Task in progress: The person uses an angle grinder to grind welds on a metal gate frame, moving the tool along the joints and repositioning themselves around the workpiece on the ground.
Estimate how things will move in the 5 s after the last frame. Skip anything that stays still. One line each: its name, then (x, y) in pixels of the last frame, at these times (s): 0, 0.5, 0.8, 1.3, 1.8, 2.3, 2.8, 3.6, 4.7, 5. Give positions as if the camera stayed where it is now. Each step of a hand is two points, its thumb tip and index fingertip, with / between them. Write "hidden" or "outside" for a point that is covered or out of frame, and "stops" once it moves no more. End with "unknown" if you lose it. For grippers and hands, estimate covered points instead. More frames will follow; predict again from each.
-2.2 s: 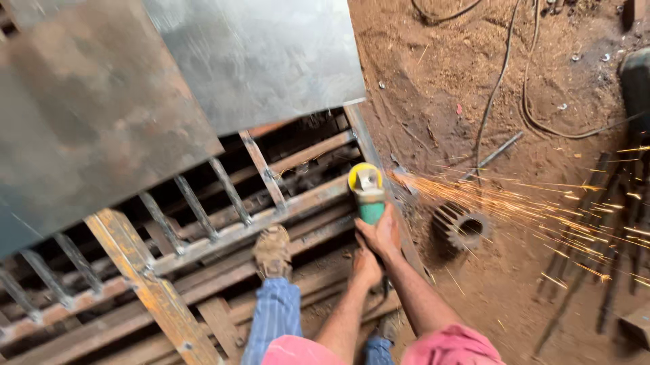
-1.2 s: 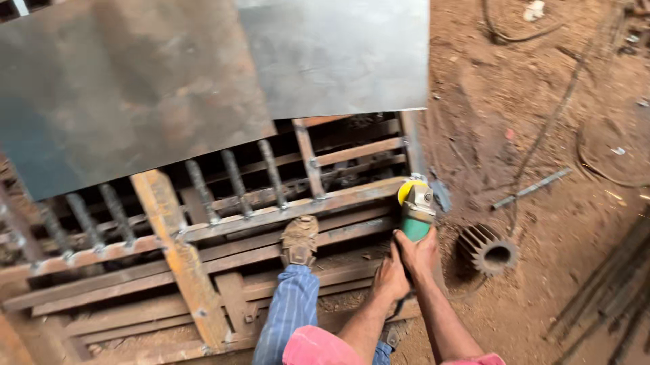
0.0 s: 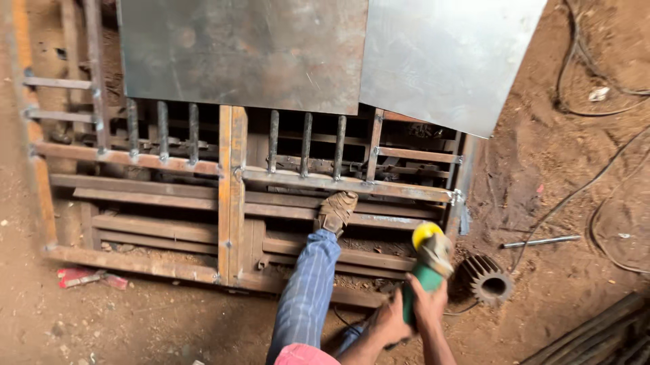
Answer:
green angle grinder with yellow disc: (430, 270) outside outside outside outside outside outside outside outside outside
left hand: (413, 329)/(399, 283) outside outside outside outside outside outside outside outside outside
right hand: (410, 277)/(432, 271) outside outside outside outside outside outside outside outside outside

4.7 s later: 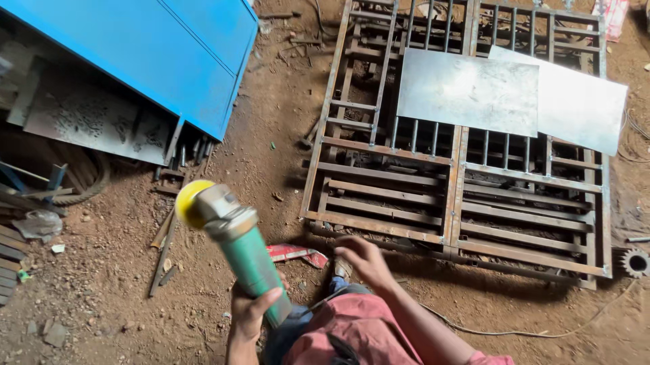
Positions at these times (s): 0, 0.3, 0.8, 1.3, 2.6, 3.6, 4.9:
green angle grinder with yellow disc: (240, 248) (291, 184) (322, 188) (302, 177) (397, 216) (354, 198) (340, 191)
left hand: (279, 293)/(274, 270) (299, 235)/(302, 215) (288, 224)/(304, 210) (264, 215)/(279, 204) (344, 246)/(347, 231) (343, 222)/(336, 211) (331, 208)/(325, 198)
right hand: (340, 252)/(338, 243) (290, 214)/(295, 203) (295, 189)/(310, 188) (272, 180)/(295, 181) (373, 213)/(389, 215) (342, 197)/(352, 206) (329, 188)/(341, 197)

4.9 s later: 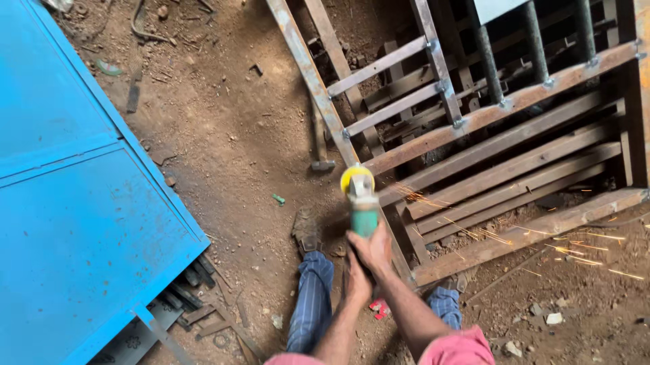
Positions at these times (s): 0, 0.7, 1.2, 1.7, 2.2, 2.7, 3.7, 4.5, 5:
green angle grinder with yellow disc: (364, 211) (364, 220) (385, 200) (425, 167) (420, 164) (418, 156) (419, 165) (424, 160) (440, 147)
left hand: (375, 257)/(348, 234) (378, 265)/(352, 242) (396, 248)/(370, 227) (439, 213)/(409, 194) (423, 198)/(409, 193) (434, 204)/(406, 185) (433, 211)/(406, 194) (438, 197)/(415, 193) (448, 178)/(431, 178)
right hand: (350, 233)/(373, 219) (353, 242)/(376, 232) (373, 220)/(396, 209) (413, 189)/(436, 180) (414, 187)/(435, 178) (408, 181)/(429, 173) (412, 186)/(429, 178) (422, 181)/(437, 172) (435, 170)/(452, 159)

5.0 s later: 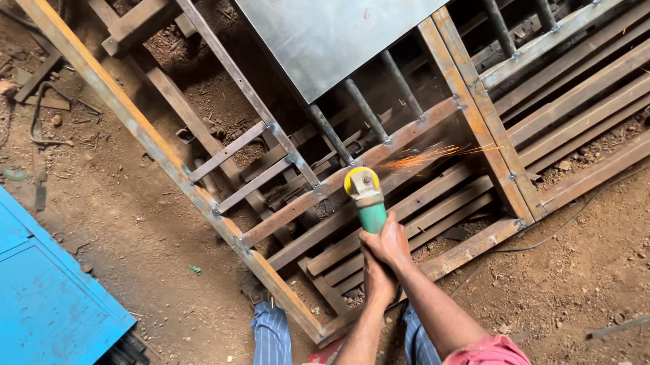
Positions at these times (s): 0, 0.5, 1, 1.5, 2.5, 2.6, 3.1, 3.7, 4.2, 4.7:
green angle grinder with yellow disc: (370, 206) (364, 205) (399, 182) (396, 182) (397, 185) (394, 179) (391, 178) (431, 291) (461, 196) (429, 149)
left hand: (378, 242)/(370, 236) (357, 244)/(379, 238) (408, 233)/(381, 210) (413, 233)/(384, 211) (405, 238)/(374, 210) (403, 233)/(375, 209) (406, 230)/(375, 208) (397, 314)/(361, 279) (481, 263)/(439, 228) (443, 198)/(411, 177)
right hand: (363, 235)/(385, 216) (359, 234)/(382, 220) (383, 207)/(406, 198) (383, 207)/(407, 199) (379, 206)/(406, 200) (379, 204)/(404, 197) (376, 203)/(403, 194) (419, 300)/(424, 291) (444, 223)/(469, 203) (415, 174)/(443, 154)

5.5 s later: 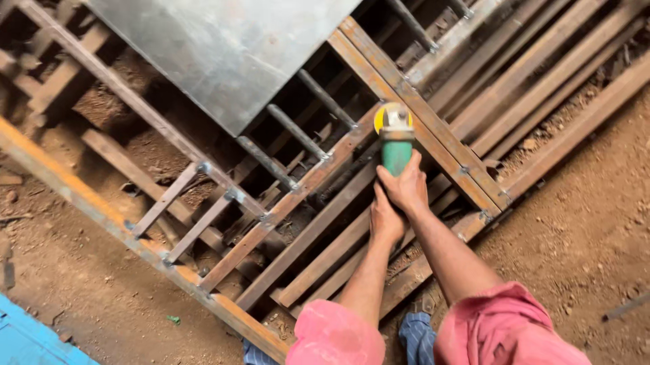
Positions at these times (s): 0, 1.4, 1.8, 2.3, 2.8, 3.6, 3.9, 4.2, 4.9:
green angle grinder with yellow disc: (396, 143) (396, 133) (392, 137) (421, 194) (425, 243) (404, 214) (423, 232) (440, 251) (389, 353)
left hand: (412, 198)/(379, 175) (408, 192)/(376, 161) (412, 196)/(371, 173) (427, 250)/(397, 215) (422, 298)/(400, 257) (407, 268)/(384, 229) (429, 278)/(402, 237) (450, 307)/(422, 268) outside/(394, 362)
right hand: (380, 168)/(411, 151) (378, 159)/(409, 139) (377, 163)/(406, 142) (401, 214)/(434, 202) (406, 257)/(430, 252) (390, 228)/(411, 223) (405, 241)/(431, 236) (425, 272)/(449, 258) outside

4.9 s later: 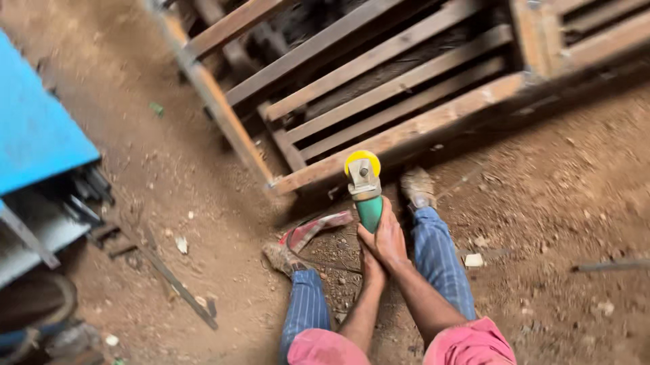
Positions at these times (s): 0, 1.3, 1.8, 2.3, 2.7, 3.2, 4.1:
green angle grinder with yellow disc: (367, 198) (504, 133) (451, 161) (504, 127) (394, 189) (398, 184) (352, 217)
left hand: (382, 237)/(367, 228) (524, 168)/(516, 163) (469, 193)/(478, 179) (521, 171)/(499, 163) (402, 220)/(416, 205) (412, 216)/(424, 203) (369, 244)/(380, 229)
right hand: (359, 228)/(383, 196) (499, 167)/(520, 137) (460, 188)/(474, 150) (492, 163)/(520, 129) (400, 216)/(409, 183) (402, 215)/(412, 183) (361, 245)/(367, 211)

